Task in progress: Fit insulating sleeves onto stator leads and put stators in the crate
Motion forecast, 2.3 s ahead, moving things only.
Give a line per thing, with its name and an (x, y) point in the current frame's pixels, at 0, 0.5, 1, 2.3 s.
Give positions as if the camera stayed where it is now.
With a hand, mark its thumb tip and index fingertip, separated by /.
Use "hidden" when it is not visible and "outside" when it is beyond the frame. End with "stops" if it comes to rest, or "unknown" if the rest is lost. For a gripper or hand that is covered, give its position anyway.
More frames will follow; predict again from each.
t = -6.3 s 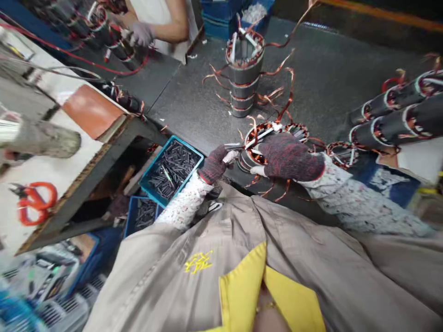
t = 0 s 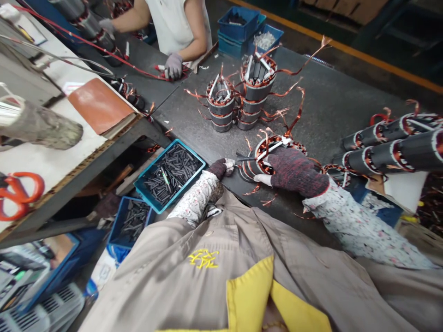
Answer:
stator with copper windings: (264, 160) (266, 155) (273, 152) (281, 161)
left hand: (240, 161)/(233, 162) (246, 161)/(241, 159) (280, 147)/(275, 125) (273, 162)/(279, 149)
right hand: (258, 174)/(264, 166) (253, 168)/(259, 162) (293, 136)/(290, 114) (293, 161)/(288, 157)

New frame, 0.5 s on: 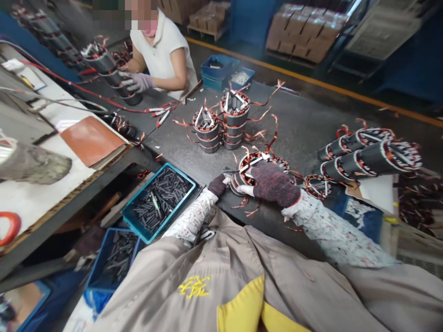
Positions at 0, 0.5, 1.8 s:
stator with copper windings: (251, 172) (256, 170) (264, 178)
left hand: (235, 180)/(230, 178) (261, 165)/(253, 147) (257, 179)/(261, 166)
right hand: (241, 186)/(246, 180) (270, 154)/(265, 136) (273, 177)/(269, 173)

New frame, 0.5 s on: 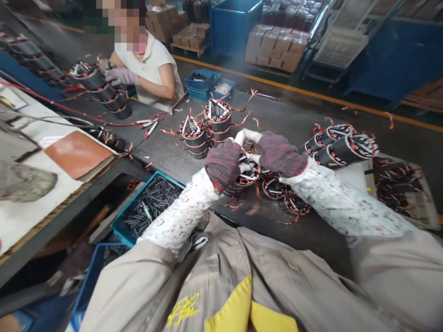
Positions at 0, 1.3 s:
stator with copper windings: (242, 169) (251, 175)
left hand: (247, 164)/(238, 148) (244, 177)/(247, 165)
right hand: (254, 153)/(248, 138) (258, 173)/(254, 171)

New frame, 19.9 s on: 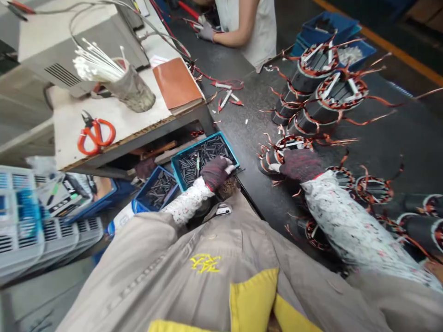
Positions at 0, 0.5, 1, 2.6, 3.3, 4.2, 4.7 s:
stator with copper windings: (282, 155) (287, 178) (285, 175) (287, 175) (290, 174) (288, 175) (287, 176)
black insulating sleeve: hidden hidden (260, 161) (247, 161) (271, 165) hidden hidden
left hand: (238, 169)/(234, 168) (226, 154)/(221, 154) (270, 166)/(262, 162) (251, 158)/(249, 159) (274, 170)/(274, 170) (221, 148)/(218, 148) (212, 144)/(213, 143)
right hand: (273, 165)/(281, 160) (272, 187)/(281, 180) (274, 190)/(279, 179) (276, 188)/(281, 175) (276, 189)/(283, 179) unknown

